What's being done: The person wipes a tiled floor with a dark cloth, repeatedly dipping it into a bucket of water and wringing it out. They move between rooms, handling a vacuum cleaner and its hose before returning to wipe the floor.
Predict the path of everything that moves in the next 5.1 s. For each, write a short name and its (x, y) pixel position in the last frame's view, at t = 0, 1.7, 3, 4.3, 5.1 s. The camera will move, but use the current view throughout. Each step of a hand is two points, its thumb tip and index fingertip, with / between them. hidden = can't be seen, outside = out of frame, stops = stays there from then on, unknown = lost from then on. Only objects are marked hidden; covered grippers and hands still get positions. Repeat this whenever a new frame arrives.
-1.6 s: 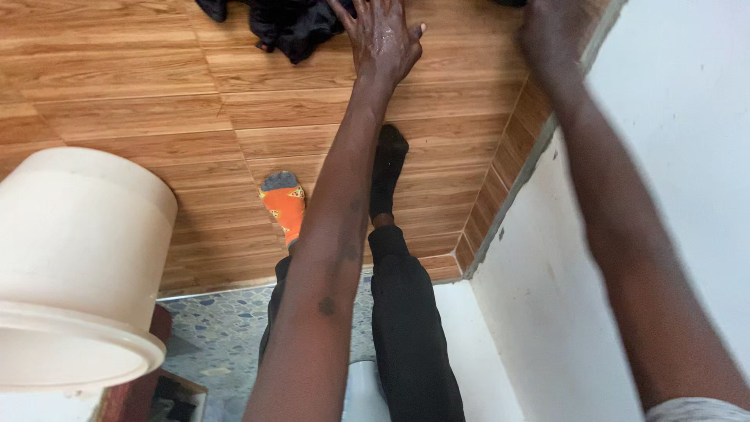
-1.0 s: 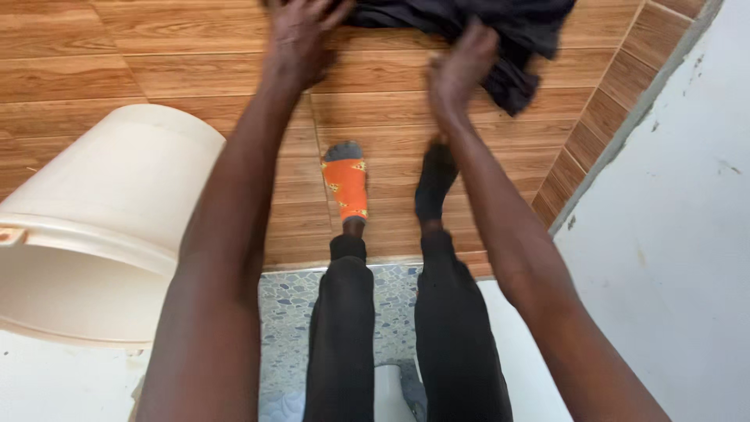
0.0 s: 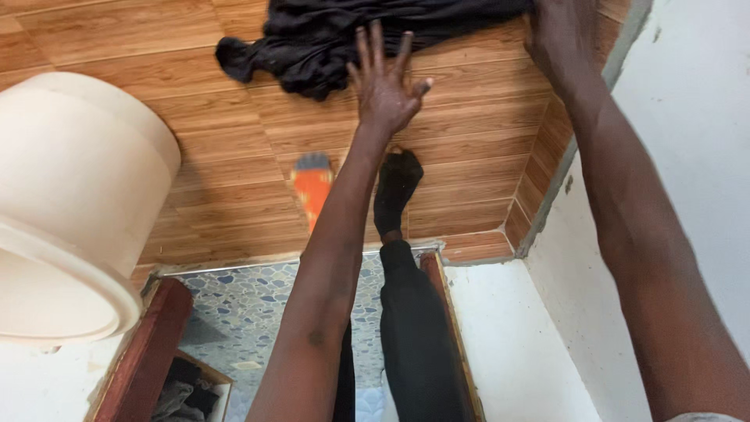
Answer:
dark cloth: (357, 33) (349, 109) (248, 208) (312, 238) (248, 365)
left hand: (436, 80)/(411, 30) (410, 151)/(394, 111) (226, 256)/(204, 235) (282, 269)/(283, 259) (268, 381)/(257, 364)

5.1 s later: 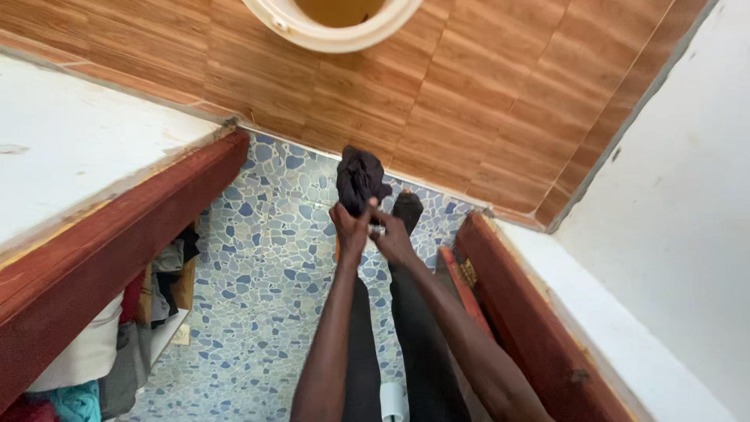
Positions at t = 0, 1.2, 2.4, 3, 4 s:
dark cloth: (361, 181) (364, 191) (412, 91) stops
cream plastic bucket: (333, 16) (333, 16) outside outside (335, 216)
left hand: (374, 203)/(345, 203) (281, 187)/(328, 175) (278, 4)/(254, 29) (270, 17)/(280, 38) (319, 305)/(330, 300)
right hand: (370, 233)/(369, 212) (407, 150)/(376, 143) outside outside (263, 133)/(288, 102)

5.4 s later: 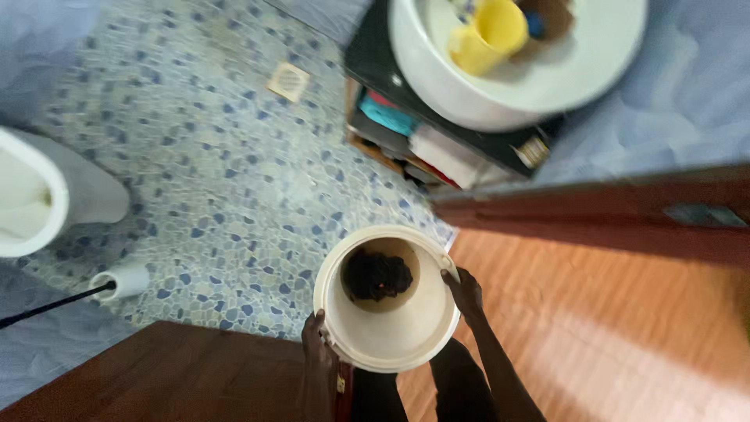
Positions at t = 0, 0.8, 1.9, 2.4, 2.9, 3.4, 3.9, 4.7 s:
cream plastic bucket: (387, 299) (289, 203) (258, 52) (256, 35) (256, 36) (256, 36) (256, 36) hidden
left hand: (321, 306)/(325, 304) (223, 230)/(236, 231) (204, 61)/(210, 72) (205, 30)/(209, 46) (233, 53)/(234, 54) (257, 115)/(263, 98) (346, 211)/(359, 199) (495, 312)/(517, 312)
right hand: (444, 268)/(449, 266) (334, 159)/(344, 165) (300, 41)/(305, 48) (298, 34)/(307, 36) (275, 56)/(286, 39) (301, 123)/(315, 107) (383, 256)/(408, 243) (517, 388)/(547, 404)

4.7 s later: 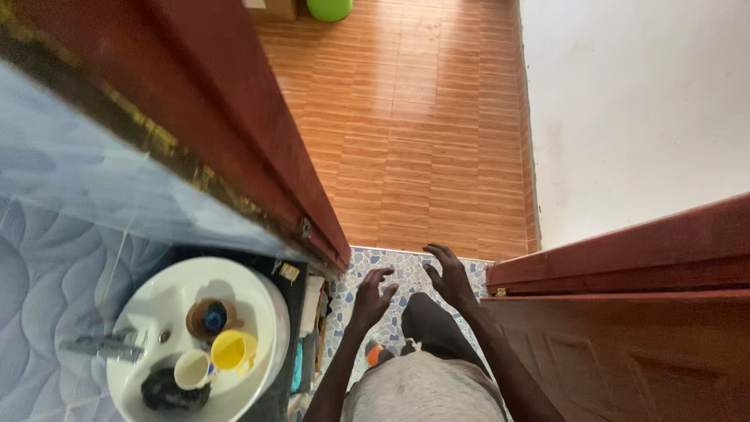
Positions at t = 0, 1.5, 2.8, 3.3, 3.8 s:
left hand: (396, 286)/(391, 271) (424, 6)/outside outside outside outside
right hand: (425, 265)/(426, 248) (434, 3)/outside outside outside outside

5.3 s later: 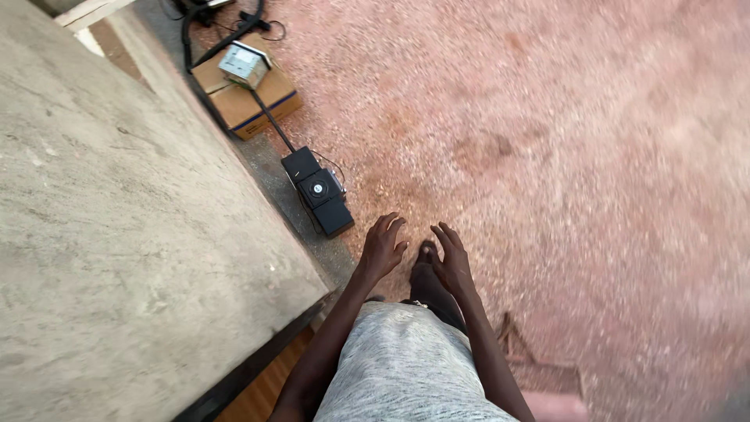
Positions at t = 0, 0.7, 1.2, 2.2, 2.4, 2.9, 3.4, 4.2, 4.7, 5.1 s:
vacuum hose with metal wand: (223, 41) (223, 41) (223, 41) (223, 41) (223, 41) (223, 41) (223, 41) (223, 41) (263, 4) (258, 4)
left hand: (405, 244)/(402, 220) (412, 126)/(399, 108) outside outside outside outside outside outside (252, 26)/(259, 35) (248, 25)/(251, 28)
right hand: (426, 248)/(433, 225) (420, 113)/(416, 93) outside outside outside outside outside outside outside (242, 1)/outside

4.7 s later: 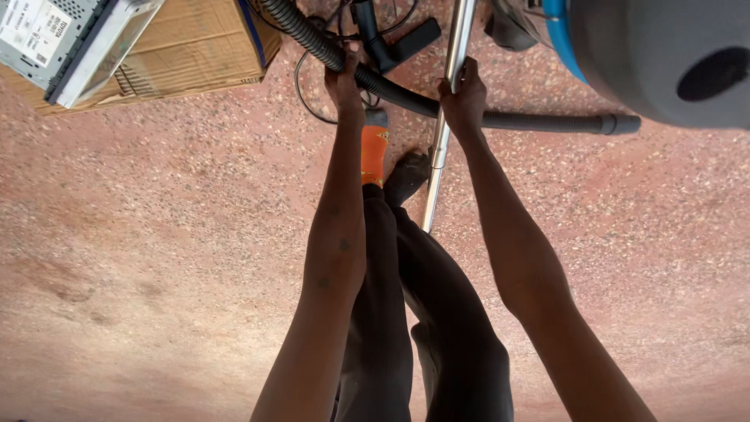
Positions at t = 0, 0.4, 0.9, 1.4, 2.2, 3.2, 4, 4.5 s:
black and blue vacuum cleaner: (650, 53) (650, 53) (650, 53) (650, 53) (650, 53) (646, 110) outside outside
vacuum hose with metal wand: (431, 100) (420, 86) (421, 111) (432, 151) (480, 179) outside hidden outside
black vacuum nozzle: (387, 47) (387, 47) (408, 88) (420, 123) (453, 141) (475, 421) outside outside
left hand: (354, 49)/(345, 45) (343, 44)/(349, 42) (383, 90)/(394, 72) (421, 155)/(420, 129) (476, 211)/(456, 157) outside unknown
right hand: (438, 80)/(457, 60) (430, 63)/(445, 45) (413, 84)/(443, 51) (434, 140)/(466, 78) (548, 190)/(513, 97) outside unknown

